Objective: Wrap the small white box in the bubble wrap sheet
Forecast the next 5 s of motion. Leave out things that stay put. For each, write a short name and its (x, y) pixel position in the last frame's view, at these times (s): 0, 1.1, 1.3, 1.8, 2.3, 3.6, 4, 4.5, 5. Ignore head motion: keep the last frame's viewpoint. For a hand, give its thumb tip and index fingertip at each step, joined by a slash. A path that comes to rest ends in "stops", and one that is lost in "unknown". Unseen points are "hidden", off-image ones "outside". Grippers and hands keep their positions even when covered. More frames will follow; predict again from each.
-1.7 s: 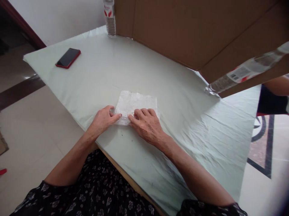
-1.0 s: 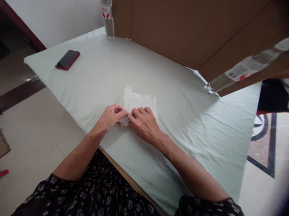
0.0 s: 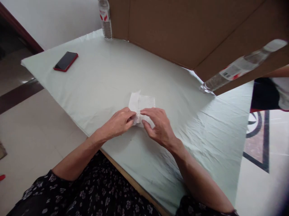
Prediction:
translucent bubble wrap sheet: (140, 107) (141, 106) (140, 105) (136, 104) (137, 106) (138, 108) (137, 117) (135, 121) (136, 112)
left hand: (131, 119)/(135, 121) (136, 118)/(137, 119) (136, 118)/(139, 118) (137, 118)/(138, 109) (134, 118)/(137, 115) (135, 118)/(137, 113) (135, 118)/(134, 105) (128, 124)/(134, 117) (133, 108)/(127, 113)
right hand: (145, 119)/(140, 113) (140, 111)/(152, 99) (137, 112)/(150, 100) (143, 118)/(142, 101) (148, 107)/(150, 99) (138, 100)/(139, 101) (138, 115)/(136, 116) (140, 124)/(133, 118) (137, 111)/(136, 107)

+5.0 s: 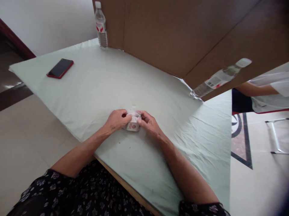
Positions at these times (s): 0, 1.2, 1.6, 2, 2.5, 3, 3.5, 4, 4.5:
small white box with red print: (133, 125) (132, 120) stops
left hand: (130, 116)/(125, 120) (132, 115)/(131, 104) (130, 112)/(132, 104) (130, 112)/(131, 104) (127, 112)/(130, 103) (121, 112)/(127, 103) (116, 109)/(121, 105) (118, 110)/(124, 105) (118, 111)/(124, 106)
right hand: (135, 119)/(133, 114) (136, 114)/(133, 110) (135, 117)/(132, 115) (139, 119)/(135, 117) (141, 116)/(140, 109) (142, 115)/(141, 108) (131, 125)/(136, 105) (130, 126)/(134, 106) (130, 129)/(133, 107)

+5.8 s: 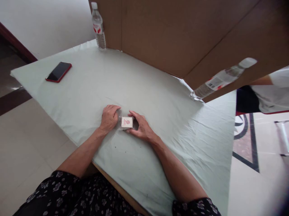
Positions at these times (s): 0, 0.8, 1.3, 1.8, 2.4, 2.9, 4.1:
translucent bubble wrap sheet: (126, 122) (129, 119) (129, 119) (128, 119) (130, 115) (131, 118) (136, 115)
left hand: (115, 113)/(121, 109) (125, 123)/(126, 108) (126, 124)/(128, 108) (129, 120)/(127, 109) (131, 127)/(130, 105) (128, 117)/(130, 111) (124, 115)/(124, 110)
right hand: (127, 130)/(128, 111) (129, 128)/(133, 110) (130, 116)/(130, 114) (131, 113)/(129, 115) (136, 92)/(135, 96) (143, 95)/(145, 96) (152, 113)/(151, 113)

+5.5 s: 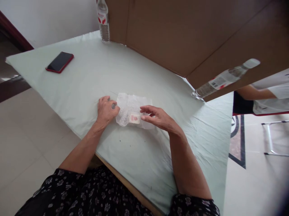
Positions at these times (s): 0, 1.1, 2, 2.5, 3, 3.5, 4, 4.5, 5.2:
translucent bubble wrap sheet: (134, 109) (133, 123) (134, 119) stops
small white box with red print: (135, 119) (135, 119) (178, 130) (180, 129) (180, 129) (180, 129) (180, 129) (157, 122) (133, 120)
left hand: (116, 107)/(118, 105) (122, 135)/(129, 116) (120, 125)/(123, 113) (113, 123)/(111, 114) (111, 121)/(115, 112) (129, 132)/(132, 120) (125, 125)/(130, 116) (126, 128)/(130, 115) (126, 129)/(129, 112)
right hand: (141, 117)/(138, 110) (143, 129)/(139, 123) (173, 132)/(175, 123) (139, 138)/(138, 128) (138, 138)/(139, 127) (140, 136)/(139, 126) (177, 129)/(183, 118) (153, 126)/(156, 114) (135, 125)/(132, 114)

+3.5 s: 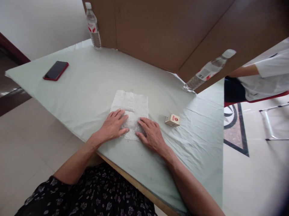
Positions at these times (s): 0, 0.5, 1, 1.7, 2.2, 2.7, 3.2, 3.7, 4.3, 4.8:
small white box with red print: (173, 121) (173, 121) (149, 115) (129, 116) stops
left hand: (127, 128)/(129, 118) (122, 122)/(126, 113) (123, 125)/(126, 113) (124, 126)/(125, 110) (118, 123)/(123, 109) (119, 124)/(124, 110) (118, 124)/(124, 110) (118, 124)/(125, 111) (119, 124)/(125, 111) (117, 122)/(122, 109)
right hand: (137, 132)/(136, 122) (171, 122)/(176, 110) (147, 120)/(148, 109) (131, 121)/(128, 111) (131, 122)/(128, 112) (130, 122)/(127, 112) (130, 122)/(127, 112) (130, 122)/(128, 110) (131, 121)/(128, 110) (132, 138)/(129, 129)

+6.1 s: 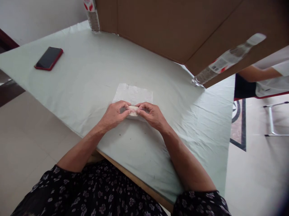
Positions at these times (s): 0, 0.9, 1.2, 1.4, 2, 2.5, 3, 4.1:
small white box with red print: (133, 111) (133, 116) (133, 115) (133, 115) (127, 115) hidden hidden hidden
left hand: (131, 110)/(129, 112) (130, 112)/(129, 114) (130, 112)/(129, 113) (130, 112)/(129, 113) (124, 114)/(125, 104) (116, 112)/(114, 105) (115, 113)/(107, 103) (124, 110)/(118, 110)
right hand: (137, 110)/(139, 113) (137, 112)/(138, 113) (141, 109)/(142, 112) (149, 108)/(148, 109) (132, 122)/(128, 117) (130, 118)/(126, 114) (129, 116)/(126, 115) (129, 116)/(126, 116)

